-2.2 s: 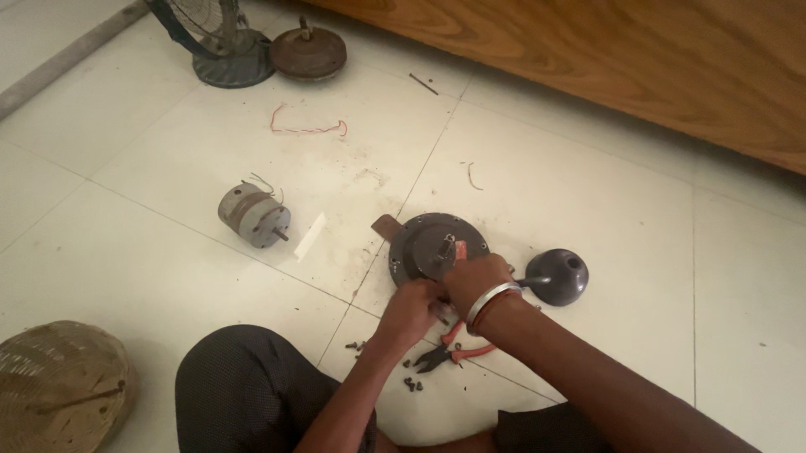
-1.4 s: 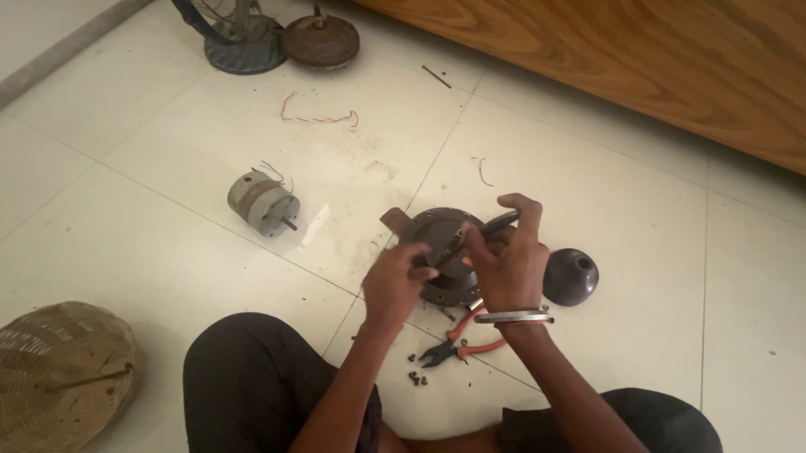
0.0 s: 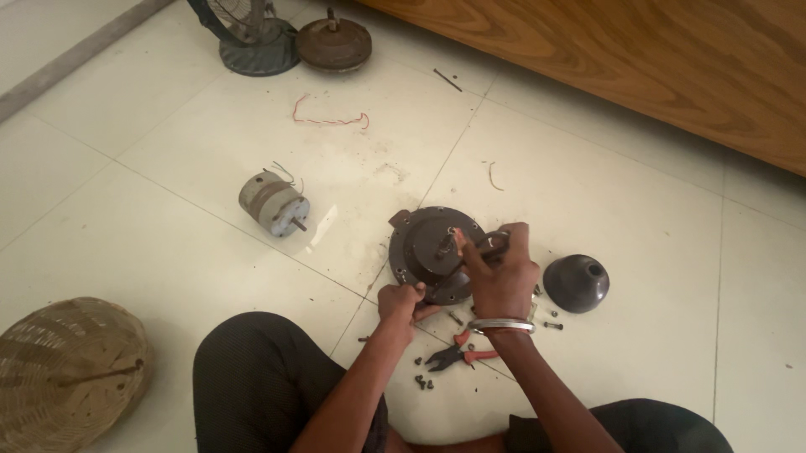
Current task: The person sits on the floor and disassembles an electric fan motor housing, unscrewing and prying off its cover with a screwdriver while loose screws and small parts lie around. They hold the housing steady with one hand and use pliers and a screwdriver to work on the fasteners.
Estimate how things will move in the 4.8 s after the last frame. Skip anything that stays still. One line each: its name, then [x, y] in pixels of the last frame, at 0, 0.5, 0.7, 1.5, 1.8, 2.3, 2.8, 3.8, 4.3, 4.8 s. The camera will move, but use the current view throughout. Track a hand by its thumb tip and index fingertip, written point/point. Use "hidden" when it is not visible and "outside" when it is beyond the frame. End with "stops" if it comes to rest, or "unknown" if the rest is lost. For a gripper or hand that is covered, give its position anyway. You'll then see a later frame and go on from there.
loop-handled metal screwdriver: [469, 262] [455, 258] [452, 261] [446, 255] [447, 254] [451, 249] [460, 257] [475, 260] [482, 257] [487, 260]
left hand: [421, 287]/[423, 285] [422, 286]/[424, 286] [416, 289]/[416, 289] [418, 289]/[418, 286] [418, 284]/[419, 285] [420, 283]/[422, 285] [426, 283]/[431, 287] [432, 282]/[436, 284] [440, 289]/[446, 290] [441, 290]/[446, 291]
right hand: [458, 236]/[492, 239] [445, 246]/[471, 249] [441, 247]/[467, 251] [440, 227]/[456, 239] [440, 231]/[460, 234] [439, 231]/[459, 237] [451, 236]/[471, 251] [462, 265]/[482, 256] [473, 244]/[496, 236] [476, 227]/[501, 233]

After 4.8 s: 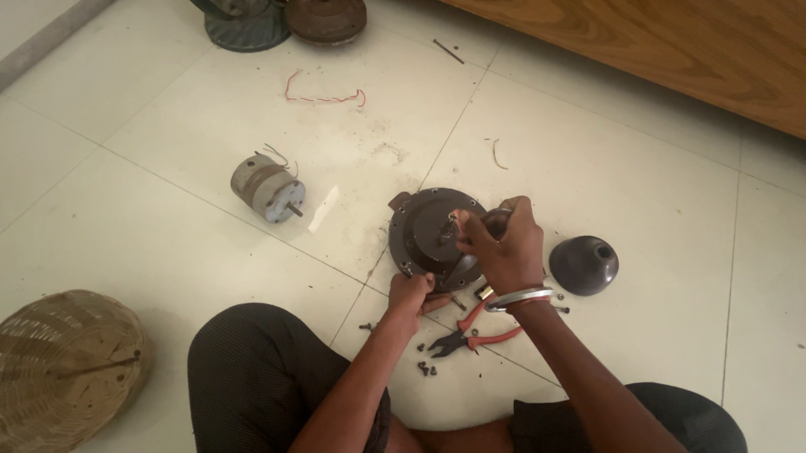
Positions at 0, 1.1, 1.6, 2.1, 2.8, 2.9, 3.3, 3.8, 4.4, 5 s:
loop-handled metal screwdriver: [474, 244] [473, 260] [478, 265] [472, 264] [465, 263] [465, 263] [464, 261] stops
right hand: [461, 211]/[489, 217] [473, 246]/[487, 247] [485, 264]/[502, 264] [468, 272]/[476, 276] [478, 258]/[486, 249] [476, 260]/[484, 248] [472, 262]/[475, 264] [459, 255]/[466, 248] [467, 259]/[480, 252] [470, 258]/[480, 249]

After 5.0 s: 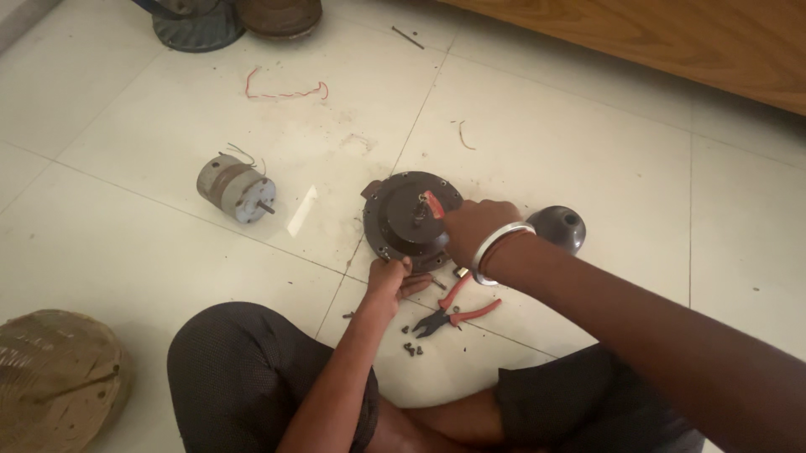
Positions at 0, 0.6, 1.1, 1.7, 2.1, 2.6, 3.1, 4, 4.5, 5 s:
left hand: [409, 258]/[414, 260] [412, 254]/[419, 256] [413, 259]/[422, 258] [408, 245]/[419, 245] [410, 246]/[420, 250] [408, 247]/[419, 251] [406, 245]/[415, 248] [408, 236]/[417, 241] stops
right hand: [450, 248]/[459, 237] [459, 246]/[459, 237] [437, 250]/[446, 239] [446, 239]/[440, 224] [443, 241]/[441, 232] [435, 241]/[435, 236] [435, 243]/[435, 235] [429, 234]/[432, 225] [435, 229]/[433, 221] [431, 230]/[432, 230]

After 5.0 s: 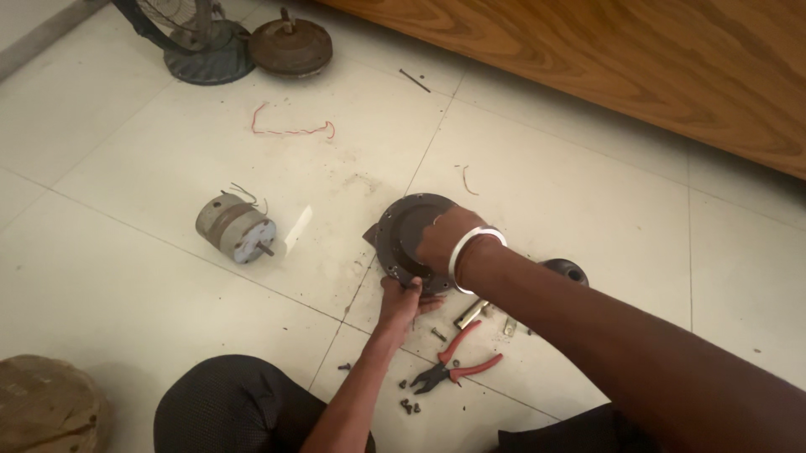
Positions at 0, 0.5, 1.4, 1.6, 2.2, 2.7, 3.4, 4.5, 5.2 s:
loop-handled metal screwdriver: hidden hidden hidden hidden hidden hidden [465, 249] [460, 251] [439, 250]
right hand: [445, 260]/[446, 260] [432, 264]/[435, 252] [419, 277]/[412, 255] [433, 266]/[435, 250] [421, 263]/[424, 251] [436, 275]/[446, 259] [437, 272]/[446, 267] [427, 286]/[432, 278] [430, 305]/[425, 297]

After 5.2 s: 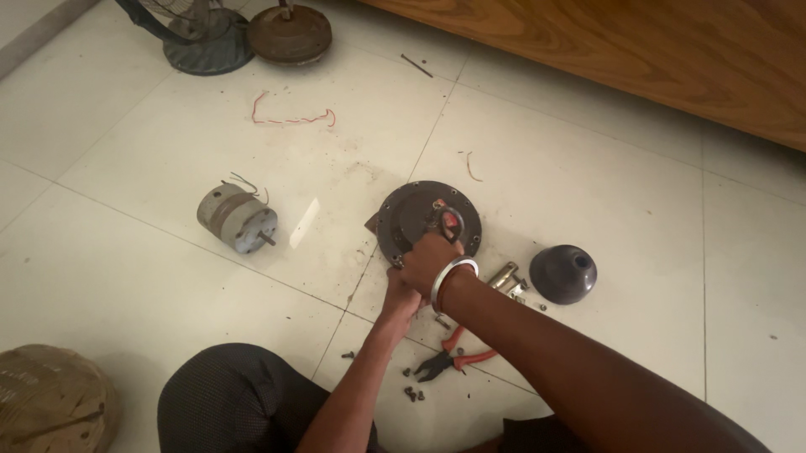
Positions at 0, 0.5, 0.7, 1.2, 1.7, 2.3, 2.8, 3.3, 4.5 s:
loop-handled metal screwdriver: [443, 237] [442, 248] [442, 240] [449, 238] [446, 242] [448, 246] [446, 246] [452, 229] [523, 289]
right hand: [435, 291]/[430, 283] [416, 281]/[413, 282] [418, 280]/[415, 280] [430, 281]/[434, 277] [425, 284]/[417, 280] [415, 283]/[408, 277] [416, 283]/[407, 278] [431, 288]/[423, 277] [470, 282]/[473, 284]

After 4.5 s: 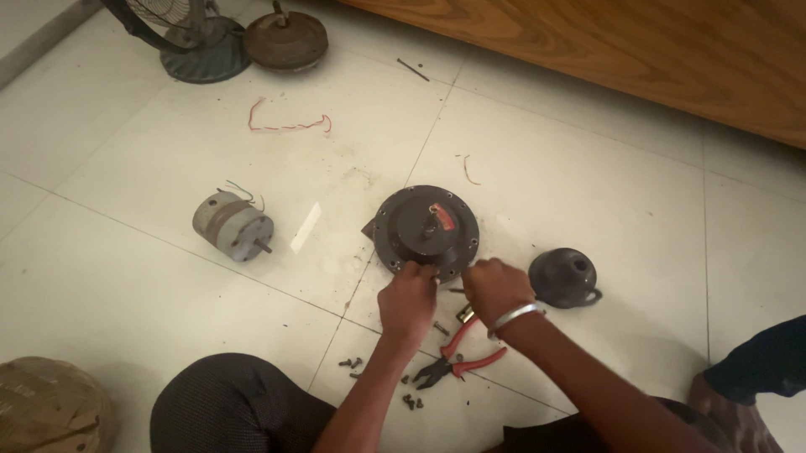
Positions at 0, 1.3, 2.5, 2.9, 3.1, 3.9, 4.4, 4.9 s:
loop-handled metal screwdriver: [526, 294] [493, 329] [472, 326] [465, 317] [461, 318] [457, 287] [417, 248] [434, 233]
round dark fan motor housing: [427, 234] [427, 234] [422, 232] [417, 225] [415, 222] [406, 223] stops
left hand: [435, 280]/[434, 272] [424, 265]/[415, 270] [394, 258]/[391, 267] [387, 250]/[386, 259] [383, 248]/[381, 255] [403, 261]/[400, 275] [412, 266]/[418, 273] [372, 217]/[397, 233]
right hand: [474, 288]/[477, 290] [447, 317]/[458, 314] [443, 267]/[458, 279] [434, 260]/[452, 265] [431, 256]/[450, 260] [448, 229]/[447, 247] [440, 242]/[449, 211] [433, 240]/[427, 224]

